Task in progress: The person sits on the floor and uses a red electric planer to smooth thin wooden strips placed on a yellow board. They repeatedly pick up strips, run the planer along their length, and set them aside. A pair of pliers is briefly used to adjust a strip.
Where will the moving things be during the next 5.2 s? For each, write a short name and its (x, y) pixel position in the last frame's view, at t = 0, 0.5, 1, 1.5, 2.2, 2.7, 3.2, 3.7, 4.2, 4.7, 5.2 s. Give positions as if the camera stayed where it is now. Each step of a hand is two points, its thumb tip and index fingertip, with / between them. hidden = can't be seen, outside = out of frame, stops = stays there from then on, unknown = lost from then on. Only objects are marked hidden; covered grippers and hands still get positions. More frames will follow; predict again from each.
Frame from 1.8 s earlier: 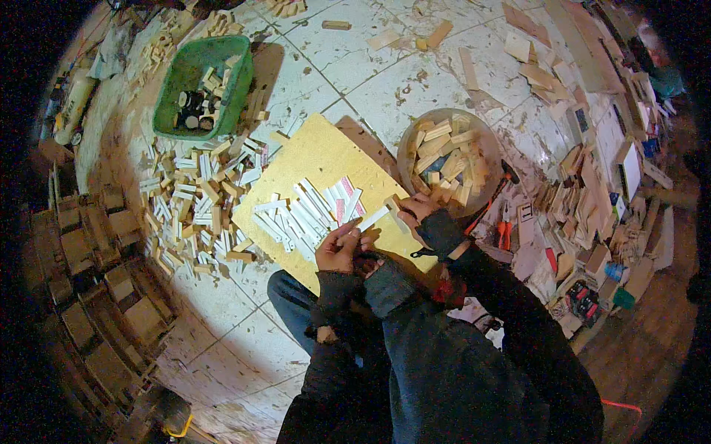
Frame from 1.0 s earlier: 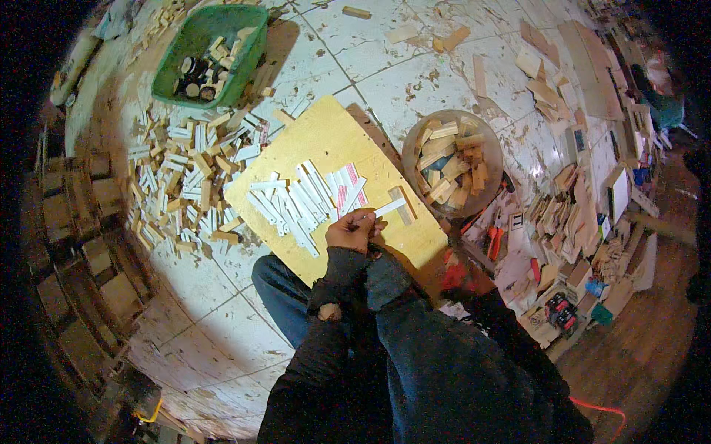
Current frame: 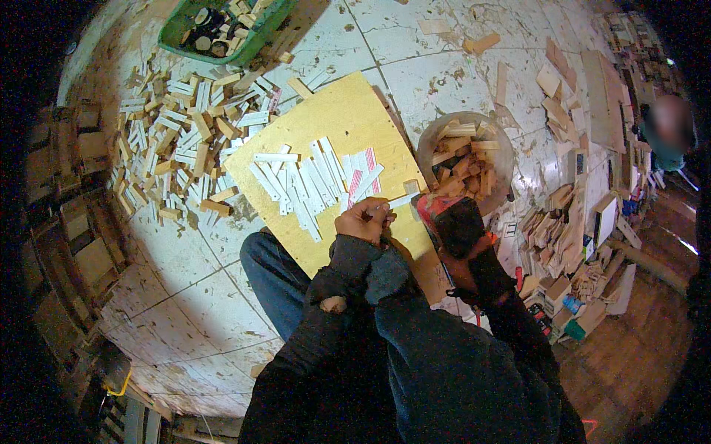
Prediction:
red and black power tool: (448, 220) (491, 244) (470, 219) (456, 214) (487, 257) (469, 237) (475, 242) (477, 246) (486, 250) (489, 247) (475, 236)
thin white strip: hidden hidden hidden hidden hidden hidden hidden (315, 155) (361, 190) (412, 212) (410, 211)
left hand: (384, 206)/(386, 205) (386, 203)/(388, 202) (390, 207)/(391, 211) (392, 209)/(394, 214) (384, 207)/(386, 205) (388, 208)/(390, 214) (347, 184)/(330, 186) (321, 169)/(306, 175) (347, 202)/(335, 205) (405, 226)/(407, 212) (396, 216)/(375, 212)
right hand: (435, 234)/(435, 220) (474, 261)/(479, 251) (453, 242)/(449, 222) (453, 239)/(446, 213) (467, 284)/(470, 282) (449, 264)/(452, 238) (448, 263)/(457, 231) (484, 253)/(468, 229) (460, 273)/(466, 248) (461, 264)/(466, 245) (448, 263)/(452, 231)

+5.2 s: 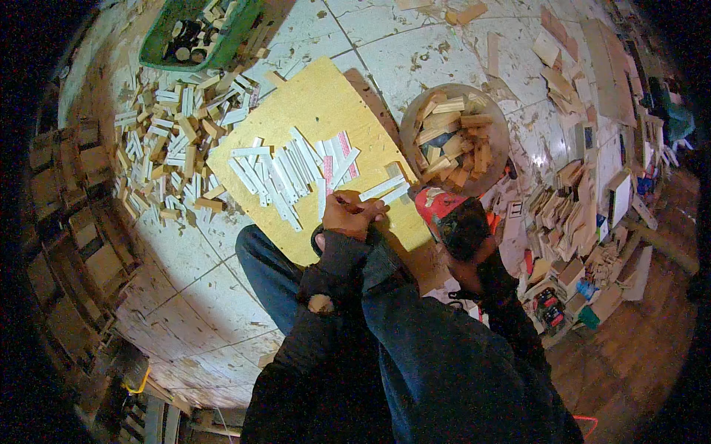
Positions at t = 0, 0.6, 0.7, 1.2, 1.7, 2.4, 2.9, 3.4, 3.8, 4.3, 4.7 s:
red and black power tool: (452, 219) (436, 210) (451, 214) (434, 204) (427, 199) (451, 272) (450, 280) (458, 276) stops
orange-handled pliers: hidden hidden hidden hidden hidden (492, 225) (492, 225) (492, 225) (490, 219) (525, 233) (442, 239)
small wooden block: (398, 181) (398, 181) (398, 181) (398, 181) (398, 181) (401, 187) (403, 185) (406, 186) (415, 202) (391, 225) (386, 252)
thin white strip: (381, 188) (381, 188) (381, 188) (381, 188) (381, 188) (389, 184) (397, 187) hidden hidden hidden hidden
left hand: (379, 201)/(357, 198) (377, 205)/(355, 202) (378, 202)/(358, 198) (380, 196)/(378, 203) (379, 193)/(376, 208) (384, 193)/(366, 173) (399, 203)/(386, 165) (393, 194)/(376, 165) (395, 208)/(389, 170) (382, 210)/(392, 181) (356, 231)/(383, 206)
right hand: (435, 248)/(438, 214) (436, 219)/(430, 197) (442, 223)/(442, 197) (433, 232)/(432, 207) (433, 232)/(431, 205) (458, 278)/(461, 251) (439, 284)/(448, 255) (458, 258)/(463, 240) (475, 221)/(478, 221) (515, 241)/(513, 238) (472, 254)/(474, 244)

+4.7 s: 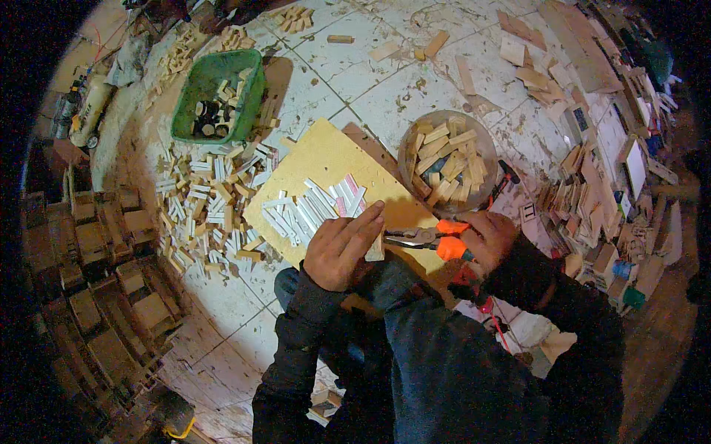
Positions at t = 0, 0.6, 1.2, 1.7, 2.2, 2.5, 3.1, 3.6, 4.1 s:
orange-handled pliers: (435, 239) (422, 242) (413, 231) (386, 249) (392, 245) (408, 244) (403, 240) (419, 246) (415, 242)
small wooden block: (374, 244) (354, 227) (363, 229) (350, 246) (369, 239) (376, 245) (391, 257) stops
thin white strip: hidden (358, 237) (365, 253) (339, 275) (363, 269) (382, 252) (360, 237) (373, 227) (370, 232)
thin white strip: hidden hidden (375, 272) (355, 283) (378, 275) (396, 261) (371, 252) (377, 240) (375, 248)
left hand: (363, 245)/(376, 218) (366, 237)/(357, 220) (381, 253)/(368, 212) (309, 235)/(342, 229) (331, 235)/(355, 230) (352, 226)/(374, 223) (358, 217)/(381, 222) (366, 218)/(385, 224) (370, 213)/(401, 235)
right hand: (468, 247)/(467, 238) (451, 252)/(449, 239) (442, 238)/(438, 222) (414, 247)/(413, 235) (406, 257)/(415, 232) (416, 263)/(418, 235) (428, 252)/(420, 212) (425, 266)/(422, 234) (434, 257)/(432, 228)

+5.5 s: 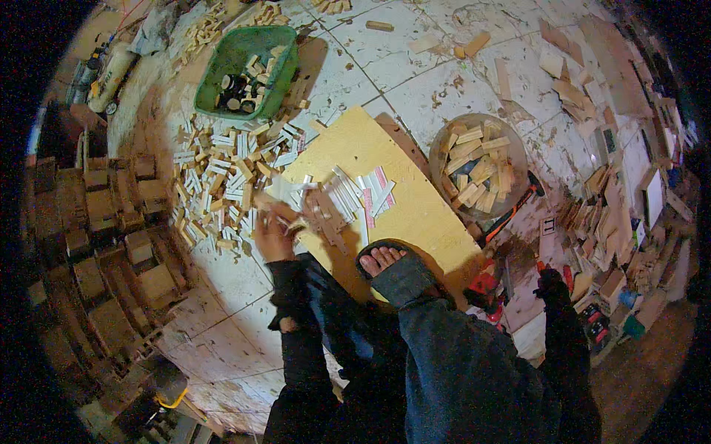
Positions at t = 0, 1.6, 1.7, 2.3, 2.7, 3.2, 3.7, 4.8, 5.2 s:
red and black power tool: (487, 286) (487, 286) (487, 286) (487, 286) (487, 286) (492, 285) (518, 256) (467, 224) (492, 217)
orange-handled pliers: (543, 268) (528, 279) (528, 279) (528, 279) (528, 279) (528, 279) hidden hidden hidden
small wooden block: hidden (403, 231) (403, 230) (420, 218) (433, 209) stops
thin white strip: hidden (380, 210) (380, 210) (399, 213) (417, 214) (420, 214) (420, 214) (418, 216) (425, 215)
left hand: (272, 208)/(270, 204) (376, 220)/(376, 213) (376, 220)/(376, 213) (393, 220)/(395, 214) (407, 221)/(410, 221) (409, 221)/(412, 226) (411, 220)/(412, 226) stops
right hand: (543, 263)/(546, 256) (408, 236)/(411, 224) (408, 236)/(411, 224) (421, 225)/(426, 209) (488, 253)/(496, 235) (485, 287)/(491, 274) (510, 267)/(520, 250) (456, 250)/(457, 233) (479, 246)/(484, 239)

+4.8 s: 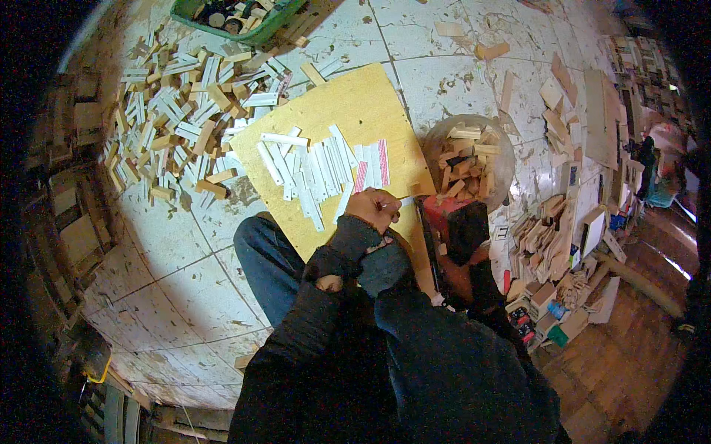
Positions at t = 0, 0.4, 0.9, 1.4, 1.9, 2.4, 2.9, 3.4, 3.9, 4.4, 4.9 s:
red and black power tool: (455, 222) (476, 221) (478, 262) (481, 260) (489, 257) (490, 239) (482, 233) (470, 270) (451, 276) (461, 279) (461, 279)
small wooden block: (417, 193) (417, 193) (417, 193) (417, 193) (417, 193) (417, 193) (417, 193) (375, 156) hidden hidden hidden
thin white strip: (404, 201) (411, 201) (413, 199) (413, 199) (413, 199) (413, 199) (413, 199) (350, 168) hidden hidden hidden
thin white strip: hidden hidden hidden (289, 173) (394, 193) (416, 207) (413, 209) (356, 176) hidden hidden hidden
thin white strip: hidden hidden hidden hidden hidden hidden hidden hidden hidden (349, 176) (364, 184)
left hand: (396, 203)/(394, 208) (398, 204)/(396, 209) (329, 184)/(315, 184) (290, 194)/(283, 183) (383, 209)/(382, 211) (405, 210)/(398, 218) (404, 211)/(396, 218) (344, 196)/(332, 189) (334, 207)/(327, 195) (330, 200)/(327, 190) (340, 201)/(338, 193)
right hand: (441, 246)/(446, 229) (458, 245)/(465, 239) (461, 281)/(460, 281) (458, 280)/(459, 277) (462, 278)/(464, 271) (461, 251)/(464, 236) (460, 245)/(460, 226) (452, 272)/(454, 251) (444, 281)/(453, 251) (457, 258)/(462, 235) (457, 175)/(463, 175)

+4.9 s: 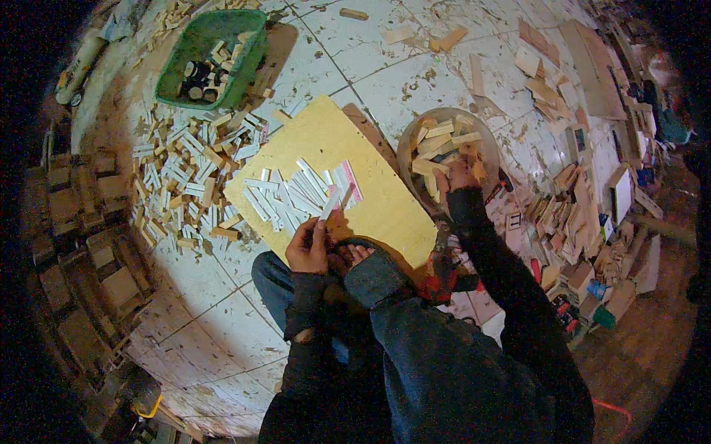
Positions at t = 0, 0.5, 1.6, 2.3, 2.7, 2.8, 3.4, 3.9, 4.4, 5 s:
red and black power tool: (442, 272) (442, 272) (468, 234) (396, 223) (453, 227) (463, 239) (469, 251) (455, 233) (435, 223) (458, 254)
small wooden block: (442, 178) (382, 204) (382, 204) (382, 204) (382, 204) (382, 204) (382, 204) (382, 204) (382, 204) (361, 192)
thin white strip: (330, 204) (376, 212) (378, 216) (377, 218) (387, 205) (382, 206) (382, 206) (382, 206) (382, 206) (351, 198)
thin white strip: hidden hidden hidden hidden hidden hidden (337, 214) (391, 215) (389, 214) (363, 205)
left hand: (321, 223)/(320, 218) (361, 225)/(364, 219) (364, 223)/(370, 226) (367, 225)/(373, 228) (376, 211)/(379, 216) (363, 206)/(361, 208) (334, 229)/(329, 221) (373, 224)/(367, 222) (375, 222)/(362, 222) (340, 216)/(334, 218)
right hand: (434, 173)/(442, 172) (444, 236)/(452, 226) (459, 251)/(456, 227) (414, 250)/(403, 229) (452, 258)/(449, 237) (461, 258)/(457, 241) (468, 276)/(458, 265) (466, 256)/(454, 247) (469, 228)/(450, 221) (429, 254)/(426, 234)

